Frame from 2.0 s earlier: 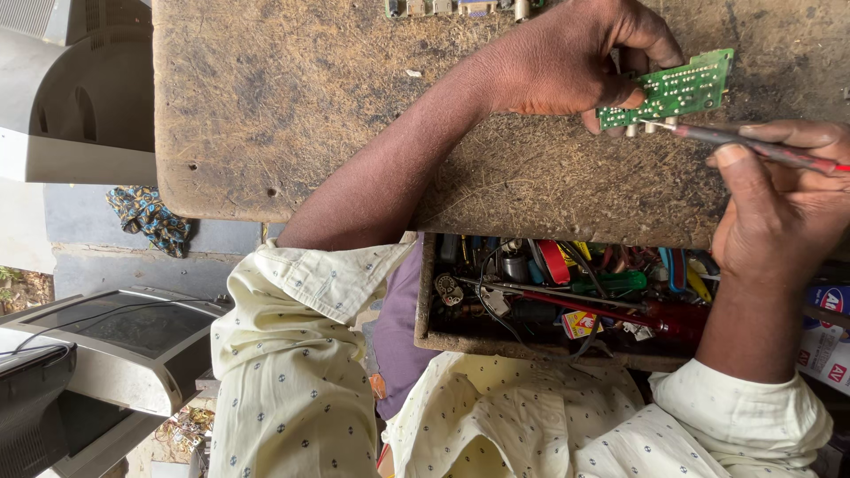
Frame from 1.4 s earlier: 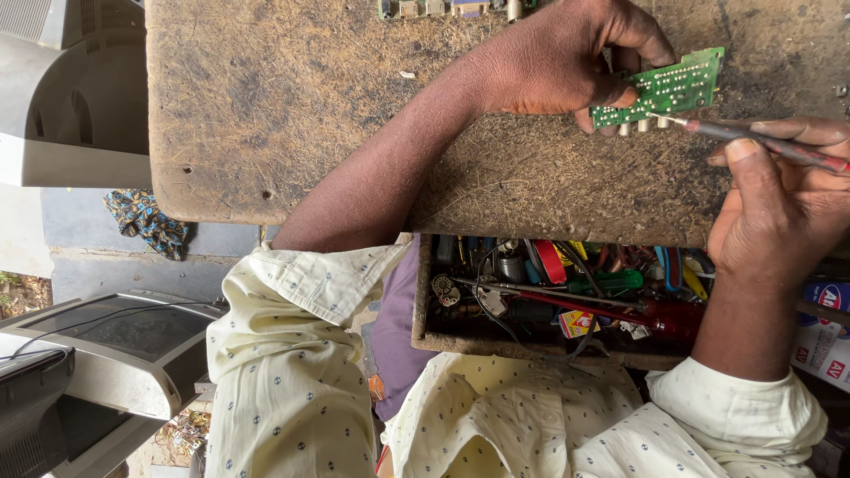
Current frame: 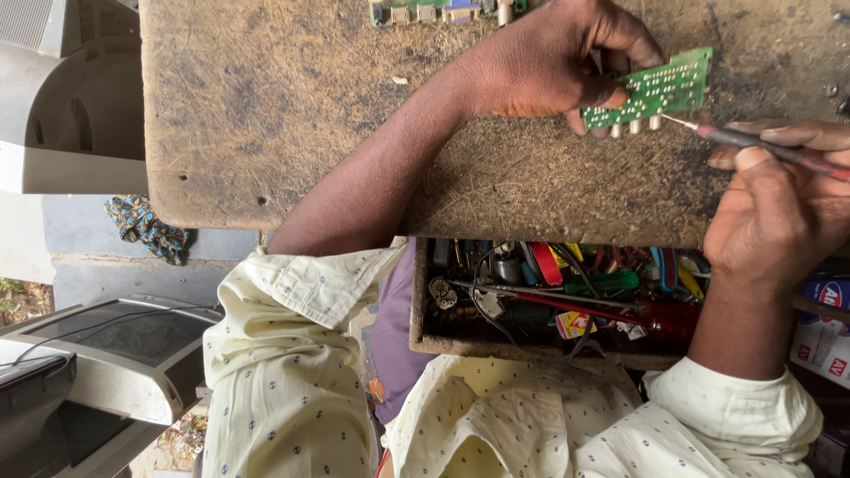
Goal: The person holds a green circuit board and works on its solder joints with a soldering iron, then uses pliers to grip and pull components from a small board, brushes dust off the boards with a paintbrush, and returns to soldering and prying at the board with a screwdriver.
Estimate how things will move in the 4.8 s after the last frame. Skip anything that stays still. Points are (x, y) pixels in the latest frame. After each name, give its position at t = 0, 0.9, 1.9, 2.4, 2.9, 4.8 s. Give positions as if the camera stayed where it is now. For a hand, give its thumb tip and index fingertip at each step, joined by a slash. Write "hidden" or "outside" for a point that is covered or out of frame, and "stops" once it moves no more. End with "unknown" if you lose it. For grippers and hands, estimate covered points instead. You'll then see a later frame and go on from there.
small green circuit board: (651, 92) (649, 93) (641, 78) (678, 63) (618, 81) (642, 98)
left hand: (622, 90)/(664, 77) (625, 94)/(664, 79) (614, 80)/(653, 54) (637, 71)/(680, 28) (571, 91)/(616, 57) (624, 85)/(647, 74)
right hand: (750, 147)/(773, 148) (731, 155)/(755, 152) outside unknown

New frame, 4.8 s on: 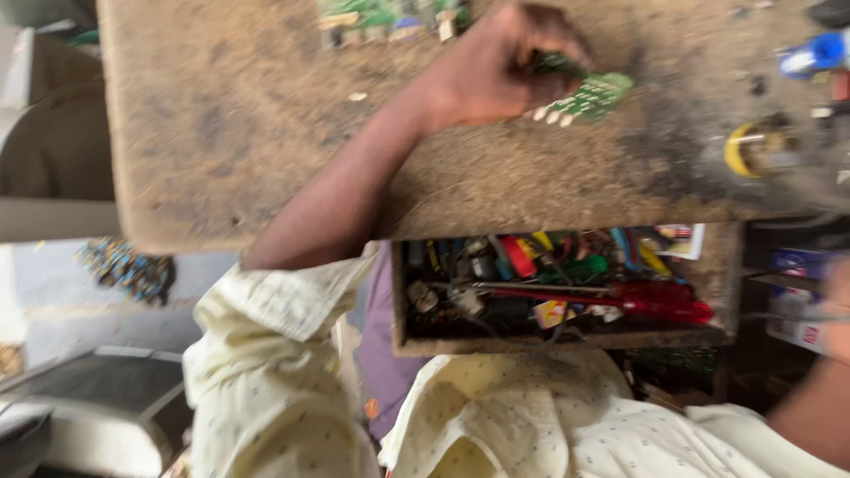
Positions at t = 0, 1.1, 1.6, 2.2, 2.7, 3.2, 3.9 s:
small green circuit board: (584, 97) (600, 102) stops
soldering iron: hidden (738, 172) (737, 169) (741, 154) (740, 154) (737, 156) (731, 158)
left hand: (567, 87)/(585, 75) (593, 101)/(597, 82) (599, 98)/(601, 86) (599, 99)/(603, 82) (598, 98)/(599, 83) (593, 97)/(588, 86) (591, 97)/(591, 86)
right hand: outside (789, 208)/(790, 196) (784, 205)/(775, 194) (789, 169)/(769, 174) (779, 182)/(794, 157) (781, 190)/(790, 166) (772, 192)/(780, 168)

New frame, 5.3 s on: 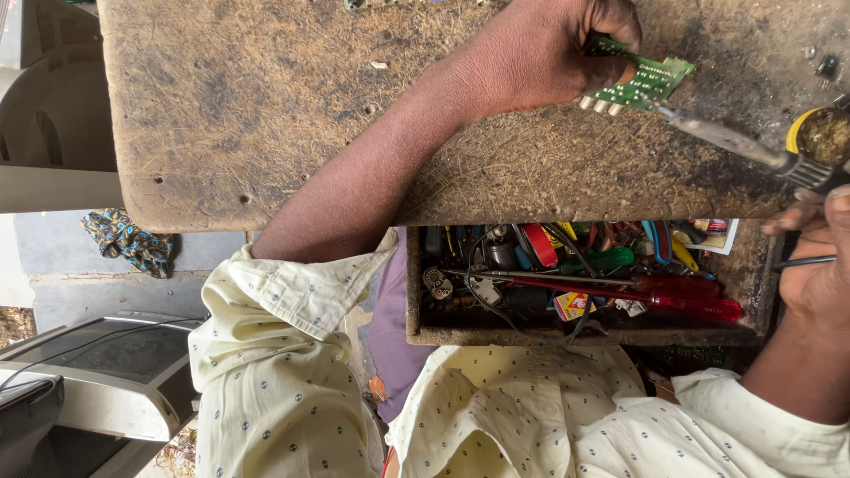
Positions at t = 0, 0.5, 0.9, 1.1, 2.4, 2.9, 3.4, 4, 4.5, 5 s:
soldering iron: (785, 163) (765, 164) (769, 155) (770, 153) (823, 126) (822, 124) (772, 167) (770, 167) (771, 159) (767, 160)
left hand: (630, 74)/(625, 67) (626, 73)/(617, 68) (626, 67)/(613, 73) (623, 67)/(610, 73) (649, 88)/(638, 81) (637, 83)/(633, 78) (632, 80)/(629, 78) (637, 80)/(632, 76) (638, 86)/(624, 82) (638, 85)/(622, 82)
right hand: (833, 209)/(818, 202) (814, 206)/(812, 191) (819, 191)/(817, 175) (814, 189)/(809, 180) (824, 151)/(802, 157) (825, 182)/(802, 186) (829, 215)/(817, 207) (819, 218)/(808, 204) (814, 200)/(802, 189) (806, 202)/(805, 183)

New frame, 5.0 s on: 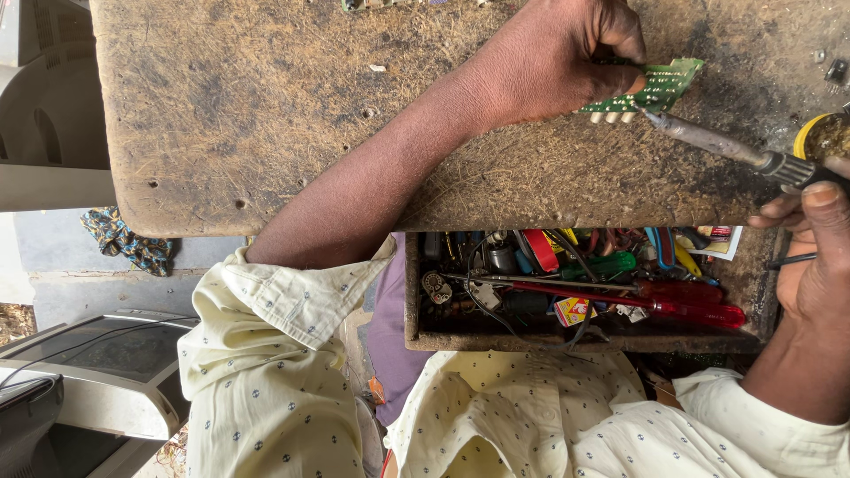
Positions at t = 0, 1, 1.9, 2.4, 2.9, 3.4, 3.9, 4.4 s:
right hand: (812, 206)/(810, 187) (827, 212)/(815, 214) (826, 231)/(821, 218) (818, 224)/(815, 207) (806, 223)/(809, 200) (800, 226)/(806, 200) (807, 219)/(804, 194) (811, 224)/(808, 203)

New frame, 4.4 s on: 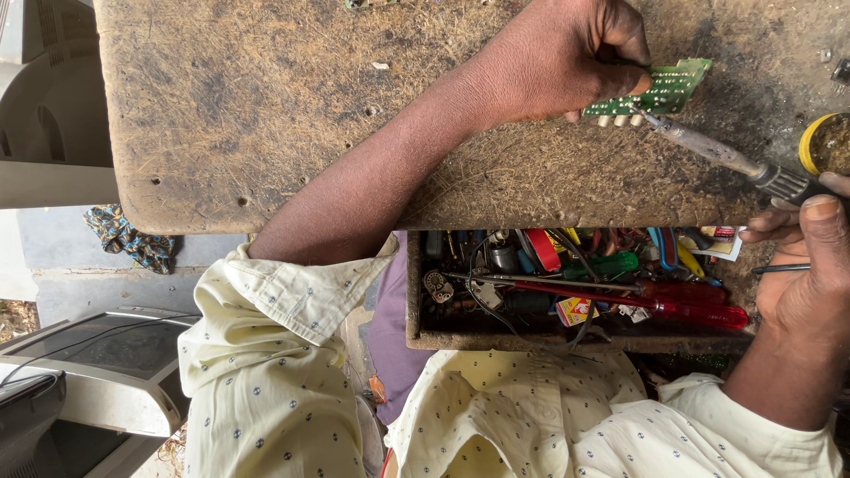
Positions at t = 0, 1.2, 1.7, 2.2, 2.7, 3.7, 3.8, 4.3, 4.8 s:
soldering iron: (765, 175) (778, 182) (776, 178) (789, 172) (793, 166) (780, 167) (780, 168) (784, 169) (782, 179)
right hand: (815, 225)/(812, 204) (826, 237)/(823, 218) (828, 234)/(821, 214) (833, 229)/(818, 228) (837, 222)/(819, 222) (828, 215)/(819, 197) (830, 216)/(822, 198) (833, 223)/(821, 209) (837, 244)/(818, 233)

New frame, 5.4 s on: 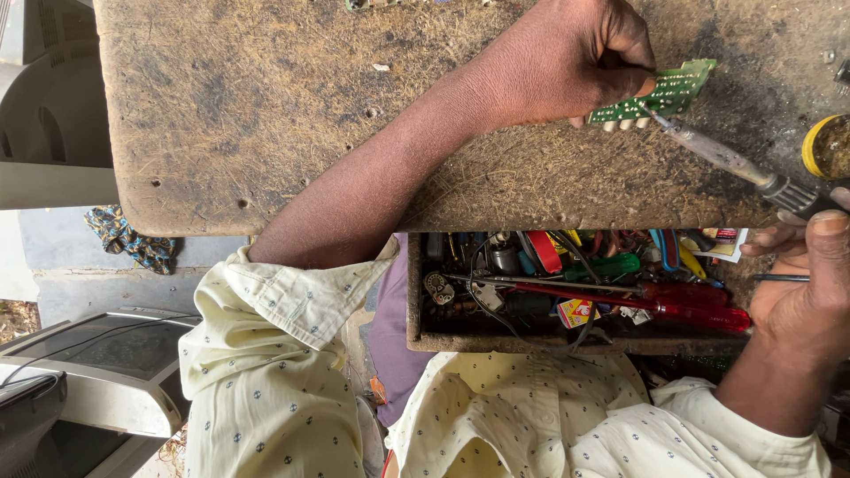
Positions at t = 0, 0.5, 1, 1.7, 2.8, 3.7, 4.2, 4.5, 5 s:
left hand: (648, 86)/(636, 87) (645, 85)/(635, 87) (644, 85)/(632, 87) (648, 86)/(637, 86) (649, 86)/(638, 87) (644, 92)/(633, 87) (644, 97)/(629, 93) (643, 97)/(626, 93) (645, 96)/(621, 97)
right hand: (820, 238)/(817, 221) (800, 241)/(804, 220) (800, 233)/(807, 217) (811, 230)/(817, 203) (819, 229)/(820, 206) (818, 256)/(818, 241) (803, 247)/(807, 229) (806, 244)/(807, 225) (803, 238)/(806, 217)

